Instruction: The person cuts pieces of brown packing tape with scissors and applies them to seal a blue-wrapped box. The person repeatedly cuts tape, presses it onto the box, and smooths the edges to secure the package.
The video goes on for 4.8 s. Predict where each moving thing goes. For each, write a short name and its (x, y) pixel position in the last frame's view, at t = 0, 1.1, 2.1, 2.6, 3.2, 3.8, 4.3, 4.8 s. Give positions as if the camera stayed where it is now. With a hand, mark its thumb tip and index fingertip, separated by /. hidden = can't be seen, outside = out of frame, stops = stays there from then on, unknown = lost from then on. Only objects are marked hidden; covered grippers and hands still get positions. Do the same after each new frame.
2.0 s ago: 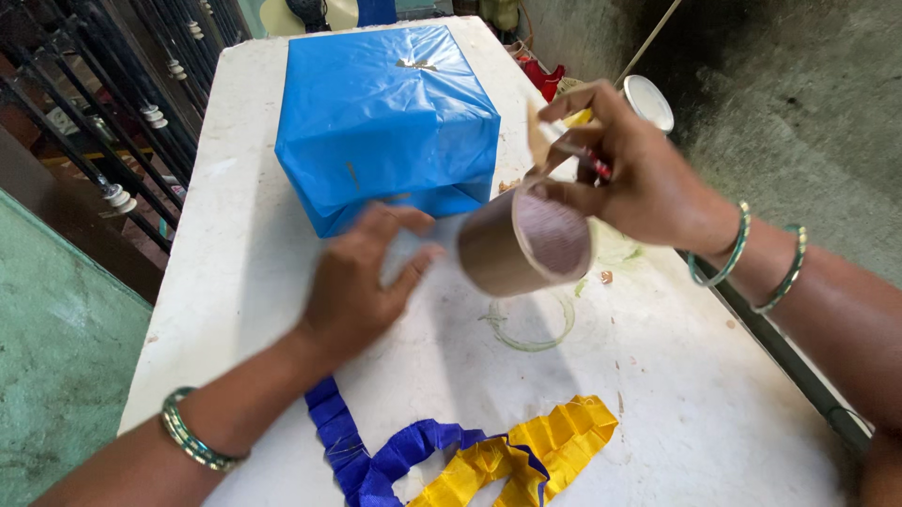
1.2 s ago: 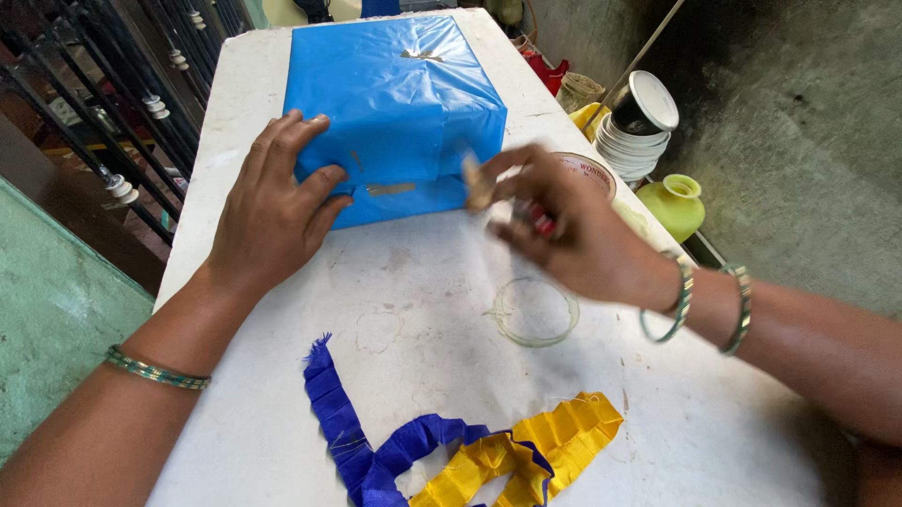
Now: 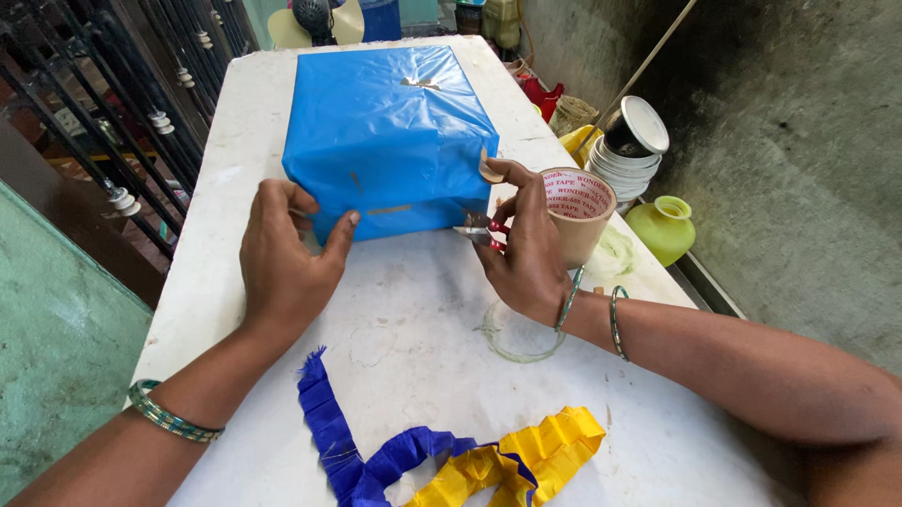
small red-handled scissors: (486, 232) (507, 213) (509, 211) (508, 212) (486, 236) (445, 268) (436, 264) (425, 260)
piece of brown tape: (489, 166) (494, 169) (493, 165) (501, 164) (451, 191) (414, 199) (405, 198) (398, 199)
left hand: (355, 217)/(307, 206) (344, 219)/(334, 197) (391, 218)/(403, 199) (388, 214)/(397, 200) (383, 222)/(396, 192) (390, 214)/(388, 205) (359, 204)/(363, 160) (365, 206)/(366, 164)
right hand: (476, 234)/(497, 165) (487, 203)/(503, 163) (485, 202)/(501, 161) (488, 205)/(506, 161) (471, 236)/(437, 193) (451, 260)/(399, 205) (446, 258)/(390, 203) (448, 239)/(386, 206)

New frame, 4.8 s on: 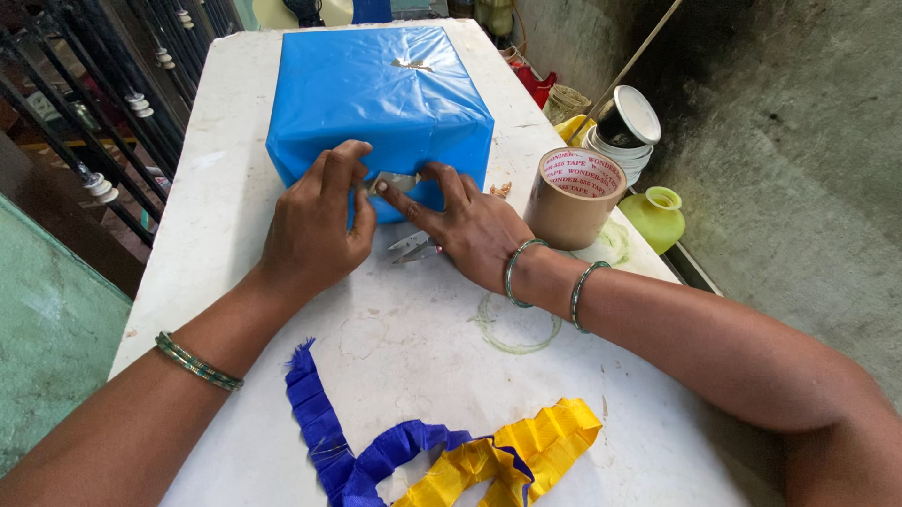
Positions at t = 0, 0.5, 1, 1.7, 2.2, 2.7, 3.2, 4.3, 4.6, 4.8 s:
small red-handled scissors: (421, 246) (420, 246) (427, 250) (453, 241) (467, 224) (460, 234) (439, 244) (429, 232) stops
piece of brown tape: (395, 183) (380, 184) (387, 187) (397, 190) (421, 215) (413, 204) (389, 192) (378, 186) stops
left hand: (361, 190)/(363, 145) (363, 195)/(364, 158) (371, 199)/(369, 186) (383, 205)/(377, 194) (405, 225)/(401, 216) (394, 206)/(384, 202) (377, 187)/(366, 190) (359, 182)/(341, 175) (360, 183)/(347, 137) (364, 183)/(357, 112)
right hand: (445, 226)/(382, 190) (436, 225)/(378, 187) (440, 231)/(381, 192) (445, 242)/(435, 202) (433, 231)/(440, 208) (451, 234)/(442, 203) (442, 227)/(416, 195) (437, 228)/(412, 177) stops

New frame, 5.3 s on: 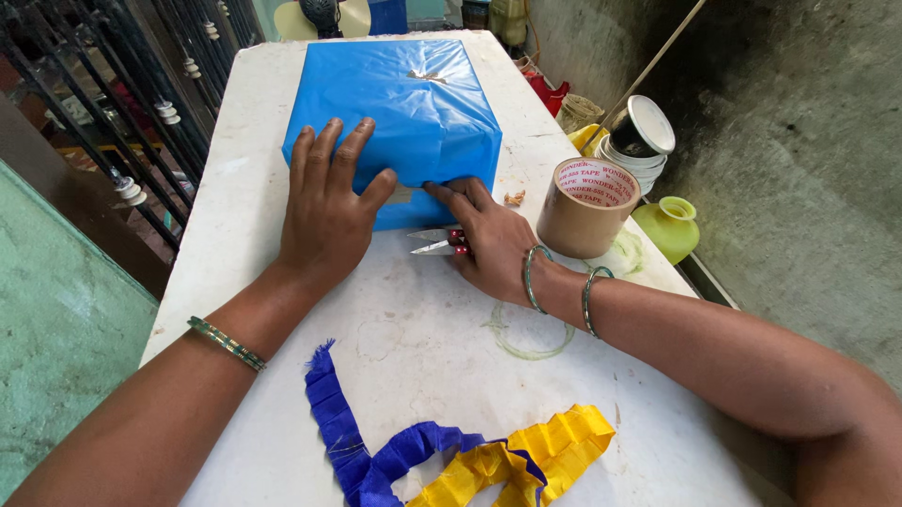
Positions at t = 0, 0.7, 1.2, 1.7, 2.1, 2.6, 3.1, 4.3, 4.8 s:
roll of brown packing tape: (589, 207) (589, 207) (589, 207) (589, 207) (589, 207) (589, 207) (589, 207) (429, 285) (440, 293)
small red-handled scissors: (448, 242) (454, 246) (441, 261) (444, 255) (445, 252) (444, 261) (448, 265) (519, 322) (515, 340)
left hand: (380, 186)/(388, 175) (384, 187)/(389, 181) (389, 186)/(392, 181) (387, 184)/(397, 178) (380, 179)/(413, 162) (383, 193)/(422, 154) (385, 206)/(435, 182) (427, 355)/(454, 205) (450, 324)/(449, 246)
right hand: (458, 253)/(431, 180) (457, 258)/(426, 182) (450, 265)/(408, 198) (456, 267)/(436, 181) (459, 261)/(438, 170) (453, 263)/(438, 189) (462, 272)/(452, 238) (480, 337)/(494, 268) (481, 354)/(476, 252)

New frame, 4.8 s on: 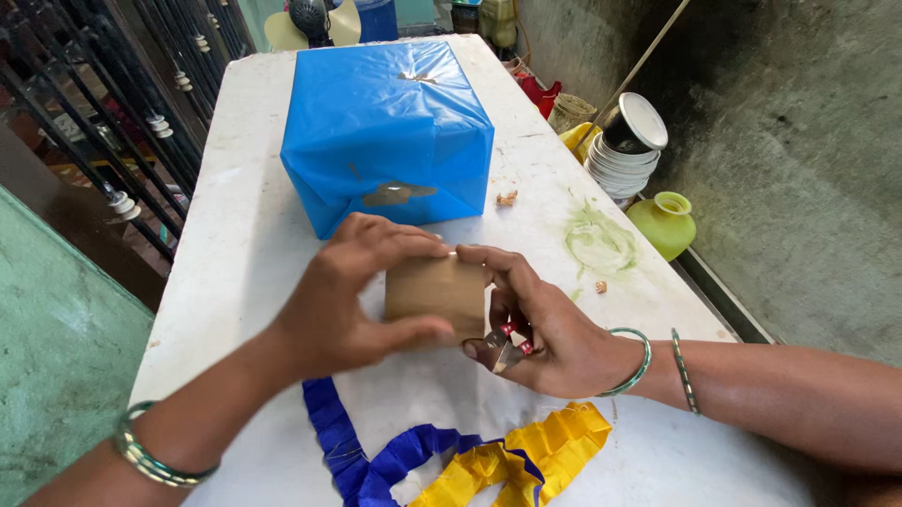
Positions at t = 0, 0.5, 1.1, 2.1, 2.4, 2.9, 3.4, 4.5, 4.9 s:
roll of brown packing tape: (434, 299) (442, 278) (432, 310) (430, 295) (430, 293) (430, 296) (430, 295) stops
small red-handled scissors: (507, 342) (523, 311) (508, 343) (510, 320) (507, 315) (504, 319) (505, 315) (508, 276) (505, 274)
left hand: (442, 329)/(438, 252) (435, 348)/(450, 233) (408, 300)/(418, 260) (431, 319)/(444, 270) (432, 318)/(432, 270) (426, 320)/(438, 279) (430, 319)/(444, 270) (391, 312)/(402, 297) (409, 310)/(424, 278)
right hand: (475, 358)/(466, 256) (476, 317)/(473, 230) (465, 385)/(453, 251) (465, 346)/(461, 247) (463, 342)/(461, 248) (462, 347)/(461, 250) (460, 345)/(461, 251) (485, 283)/(478, 255) (487, 281)/(482, 254)

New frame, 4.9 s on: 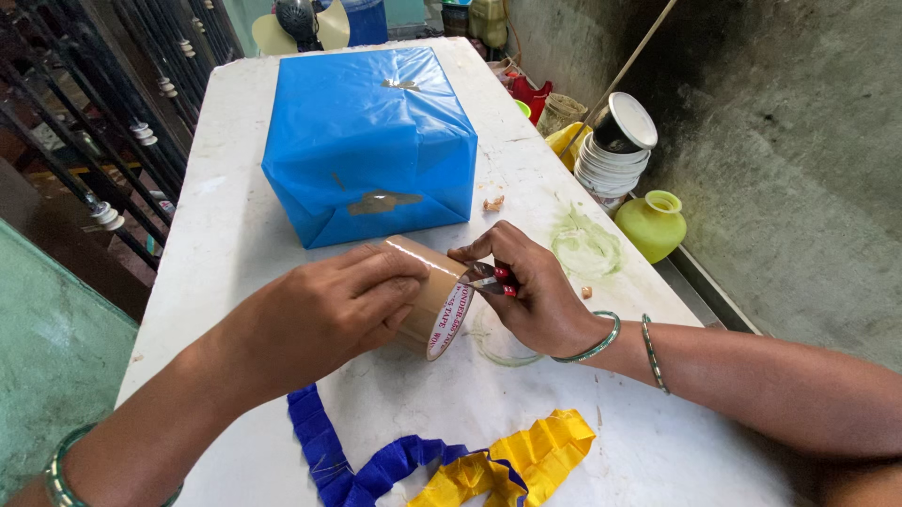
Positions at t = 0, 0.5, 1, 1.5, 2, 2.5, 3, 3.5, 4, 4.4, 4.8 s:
roll of brown packing tape: (421, 296) (426, 303) (426, 308) (427, 307) (438, 323) (442, 320) (450, 332) (443, 345) (432, 348) (433, 334) (434, 323)
small red-handled scissors: (492, 280) (495, 284) (499, 281) (499, 280) (497, 286) (502, 286) (495, 291) (484, 287) (484, 293) (517, 258) (528, 280)
piece of brown tape: hidden hidden hidden hidden hidden hidden hidden (447, 336) (432, 329) (429, 312) (425, 293)
left hand: (394, 319)/(409, 287) (390, 334)/(407, 295) (405, 334)/(415, 298) (392, 324)/(416, 293) (406, 318)/(414, 299) (405, 341)/(425, 307) (424, 359)/(443, 341) (442, 337)/(442, 329) (413, 358)/(432, 303) (412, 344)/(431, 289) (406, 330)/(426, 266)
right hand: (475, 287)/(468, 261) (480, 290)/(473, 265) (483, 287)/(470, 262) (482, 287)/(472, 261) (480, 300)/(466, 276) (481, 297)/(469, 276) (467, 315)/(468, 281) (461, 323)/(461, 286) (477, 332)/(461, 292) (526, 291)/(496, 258) (540, 314)/(507, 277)

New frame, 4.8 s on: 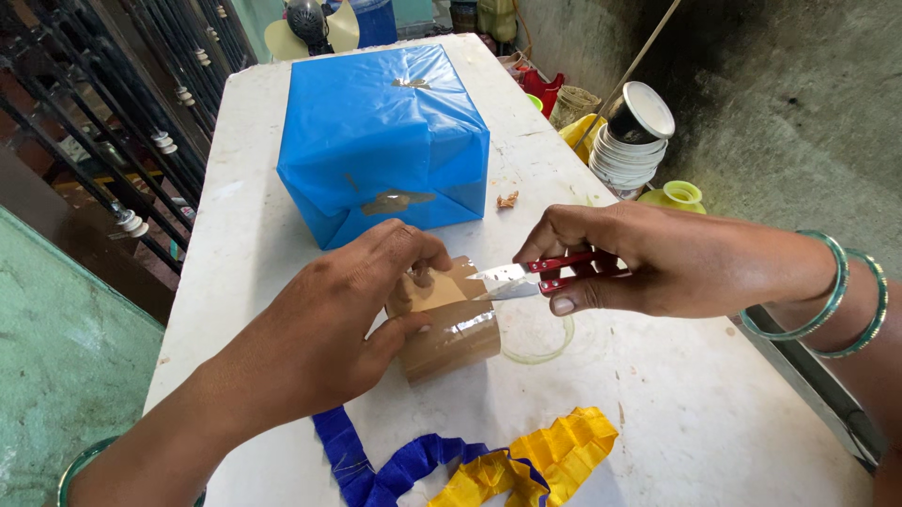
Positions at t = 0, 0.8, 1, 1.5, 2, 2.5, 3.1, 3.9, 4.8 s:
roll of brown packing tape: (445, 321) (448, 324) (450, 323) (452, 324) (451, 326) (452, 325) (459, 323) (557, 227) (557, 227)
small red-handled scissors: (538, 276) (509, 288) (511, 288) (515, 288) (508, 297) (497, 307) (509, 308) (533, 214) (570, 157)
piece of brown tape: (435, 292) (436, 296) (439, 295) (443, 305) (444, 308) (449, 311) (460, 322) (396, 223) (404, 276)
left hand: (417, 328)/(436, 265) (425, 332)/(442, 271) (423, 332)/(441, 270) (432, 342)/(448, 270) (432, 349)/(446, 278) (435, 358)/(451, 281) (442, 365)/(474, 275) (377, 256)/(374, 200) (398, 263)/(399, 264)
right hand: (551, 311)/(518, 274) (513, 311)/(501, 288) (517, 311)/(503, 287) (520, 319)/(495, 282) (513, 329)/(493, 291) (496, 332)/(492, 309) (495, 340)/(509, 316) (516, 271)/(501, 225) (571, 166)/(565, 149)

